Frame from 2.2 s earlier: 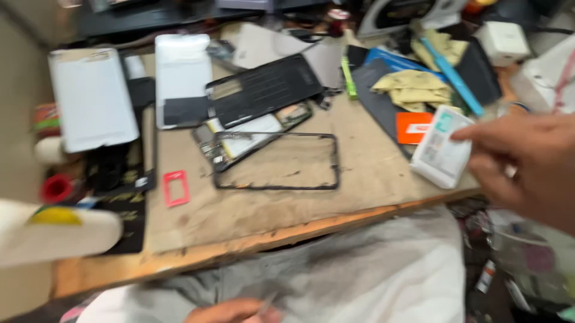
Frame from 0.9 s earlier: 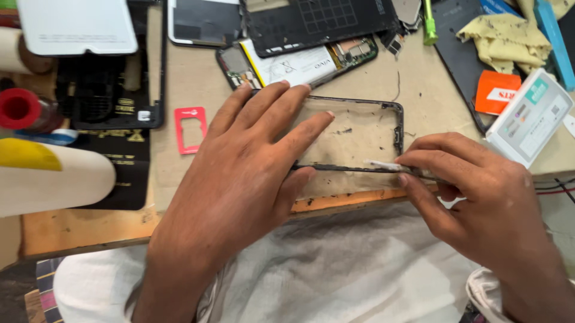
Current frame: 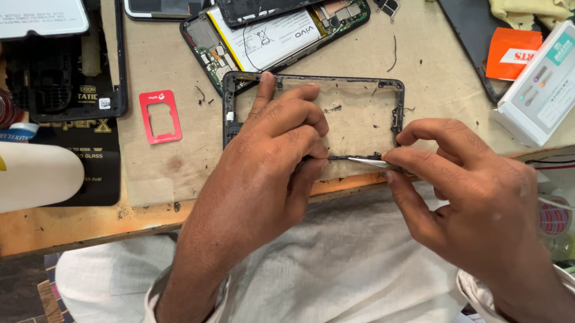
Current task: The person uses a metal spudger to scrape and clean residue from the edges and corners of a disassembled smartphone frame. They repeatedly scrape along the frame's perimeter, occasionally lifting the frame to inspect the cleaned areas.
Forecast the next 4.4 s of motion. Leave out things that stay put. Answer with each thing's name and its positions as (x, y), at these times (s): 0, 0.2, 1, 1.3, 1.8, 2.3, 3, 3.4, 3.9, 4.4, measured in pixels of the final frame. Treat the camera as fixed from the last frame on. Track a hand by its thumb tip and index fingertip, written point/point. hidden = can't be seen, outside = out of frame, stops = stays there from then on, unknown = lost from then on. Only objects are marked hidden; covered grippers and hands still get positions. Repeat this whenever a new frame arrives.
metal tweezers: (379, 162) (371, 162) (368, 158) (367, 157) (361, 161) (360, 159) (362, 157) (364, 159) (378, 164) (361, 164)
left hand: (314, 160)/(319, 163) (318, 160)/(321, 163) (317, 159)/(317, 158) (318, 160)/(321, 161) (320, 159)/(320, 162) (317, 159)/(318, 162) (316, 157)/(317, 162) (314, 160)/(314, 164) (315, 159)/(314, 160) (314, 157)/(322, 148)
right hand: (389, 174)/(391, 160) (383, 170)/(385, 161) (381, 168)/(384, 157) (379, 169)/(382, 160) (371, 173)/(371, 159) (375, 165)/(368, 148) (376, 168)/(368, 147) (373, 168)/(372, 151) (366, 167)/(367, 146) (364, 175)/(369, 153)

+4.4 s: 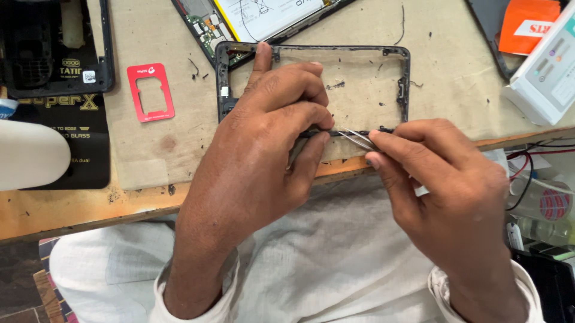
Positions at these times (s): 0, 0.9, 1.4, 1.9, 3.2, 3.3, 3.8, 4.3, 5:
black phone frame: (313, 88) (321, 85) (353, 80) (361, 77) (355, 77) (361, 74) (366, 83) (354, 86) (341, 96)
metal tweezers: (367, 144) (379, 153) (408, 148) (400, 145) (386, 147) (385, 146) (406, 169) (398, 175) (379, 165)
left hand: (318, 137)/(326, 127) (321, 138)/(327, 130) (353, 150)/(362, 135) (358, 159)/(371, 137) (357, 159)/(365, 142) (364, 157)/(371, 139) (352, 182)/(337, 93) (345, 169)/(318, 101) (330, 172)/(293, 86)
right hand: (370, 155)/(375, 132) (369, 148)/(378, 133) (402, 153)/(414, 142) (405, 152)/(411, 143) (389, 154)/(394, 143) (387, 156)/(393, 146) (382, 165)/(398, 147) (377, 177)/(392, 156) (370, 174)/(382, 155)

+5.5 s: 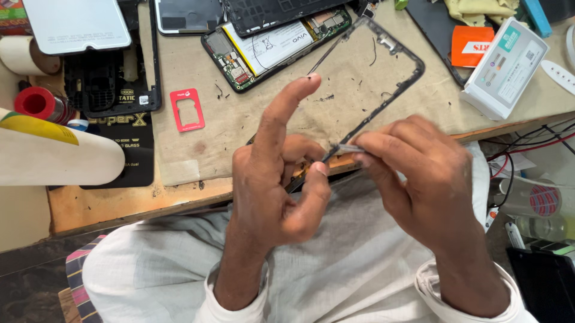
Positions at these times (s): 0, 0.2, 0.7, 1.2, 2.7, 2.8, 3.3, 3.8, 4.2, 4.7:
black phone frame: (337, 100) (341, 99) (336, 102) (342, 107) (329, 83) stops
metal tweezers: (355, 150) (356, 153) (368, 158) (366, 177) (368, 250) (365, 249) (344, 240) (326, 232) (311, 226) (327, 213)
dark gray phone back panel: (436, 30) (436, 30) (436, 30) (436, 30) (436, 30) (436, 30) (436, 30) (436, 30) outside outside
orange parts packet: (472, 46) (472, 46) (472, 46) (472, 46) (472, 46) (472, 46) (472, 46) (472, 46) (484, 24) hidden
yellow cleaning cloth: (480, 10) (480, 10) (480, 10) (480, 10) (480, 10) (480, 10) (480, 10) (480, 10) outside hidden
left hand: (311, 172)/(300, 86) (315, 173)/(310, 89) (315, 170)/(309, 90) (312, 174)/(313, 98) (340, 257)/(357, 248) (338, 261)/(356, 252) (246, 248)/(257, 235) unknown
right hand: (356, 157)/(362, 146) (354, 160)/(357, 147) (351, 158)/(361, 141) (349, 172)/(365, 153) (398, 236)/(410, 233) (400, 238)/(414, 236) (417, 264)/(419, 259) (560, 20)/outside (468, 38)/outside outside

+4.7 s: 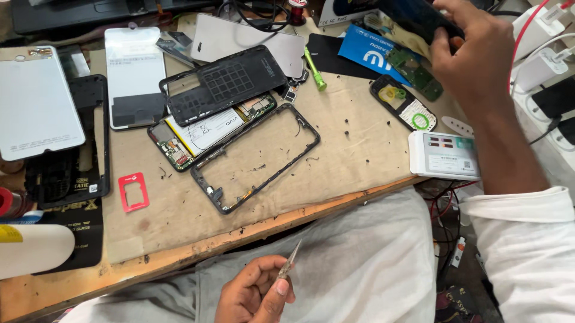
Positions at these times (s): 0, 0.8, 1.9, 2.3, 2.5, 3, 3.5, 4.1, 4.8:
black phone frame: (256, 158) (256, 158) (256, 158) (256, 158) (256, 158) (256, 158) (256, 158) (256, 158) (279, 177)
metal tweezers: (287, 265) (275, 248) (236, 66) (147, 46) (144, 43) (144, 55) (220, 68) (332, 156) (330, 192)
black phone back cover with grid pattern: (224, 85) (224, 85) (237, 72) (167, 29) (161, 28) (161, 29) (222, 73) (223, 107) (223, 107)
silver-gray screen sheet: (249, 45) (249, 45) (245, 29) outside outside (395, 76) stops
dark gray phone back panel: (420, 16) hidden (369, 42) (369, 42) (369, 42) (369, 42) (346, 27) (354, 48) (354, 48)
left hand: (284, 282)/(286, 265) (275, 262)/(277, 246) (257, 114)/(220, 47) (202, 82)/(156, 21) (200, 78)/(152, 23) (196, 68)/(159, 33) (250, 110)/(207, 65) (328, 194)/(310, 156) (256, 215)/(252, 202)
right hand: (446, 34)/(440, 15) (317, 62)/(325, 68) (292, 12)/outside outside outside (291, 58)/(241, 46) (339, 46)/(332, 34) (339, 173)/(335, 159) (338, 202)/(332, 187)

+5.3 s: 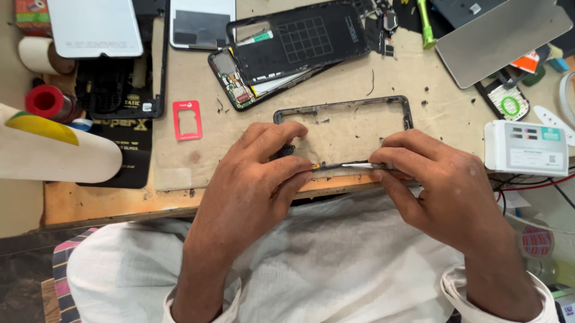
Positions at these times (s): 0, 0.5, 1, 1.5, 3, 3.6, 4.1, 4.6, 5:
metal tweezers: (368, 166) (371, 165) (368, 168) (359, 171) (357, 173) (357, 168) (354, 170) (351, 183) (419, 190)
left hand: (308, 181)/(306, 167) (310, 182)/(307, 165) (310, 179)/(306, 166) (311, 180)/(309, 167) (310, 177)/(309, 169) (309, 177)/(308, 170) (311, 176)/(308, 171) (313, 171)/(309, 168) (325, 173)/(329, 168)
right hand: (378, 175)/(377, 162) (372, 173)/(368, 156) (379, 179)/(372, 162) (369, 181)/(365, 169) (364, 180)/(365, 167) (365, 176)/(364, 162) (365, 173)/(364, 164) (361, 187)/(357, 175) (402, 189)/(411, 170)

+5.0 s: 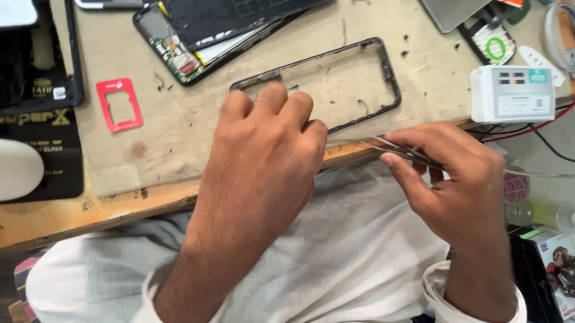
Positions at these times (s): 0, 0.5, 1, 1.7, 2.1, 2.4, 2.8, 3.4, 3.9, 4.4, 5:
black phone frame: (316, 94) (315, 89) (314, 88) (310, 80) (305, 93) (319, 91) (316, 103) (317, 113) stops
metal tweezers: (404, 153) (408, 118) (396, 115) (333, 133) (343, 130) (372, 146) (375, 110) (369, 136) (366, 128) (384, 127) (380, 125)
left hand: (299, 146)/(303, 140) (303, 149)/(299, 140) (305, 150)/(293, 150) (308, 149)/(285, 134) (279, 157)/(277, 58) (339, 167)/(310, 109) (352, 121)/(361, 19) (365, 130)/(331, 45) (367, 128)/(332, 50) (366, 128)/(335, 47) (365, 129)/(343, 54)
right hand: (386, 153)/(394, 131) (403, 126)/(409, 108) (400, 123)/(405, 112) (343, 139)/(341, 124) (351, 137)/(353, 119) (371, 162)/(370, 135) (377, 126)/(368, 110) (371, 154)/(363, 132) (373, 144)/(365, 131) (389, 139)/(379, 116) (383, 135)/(374, 115)

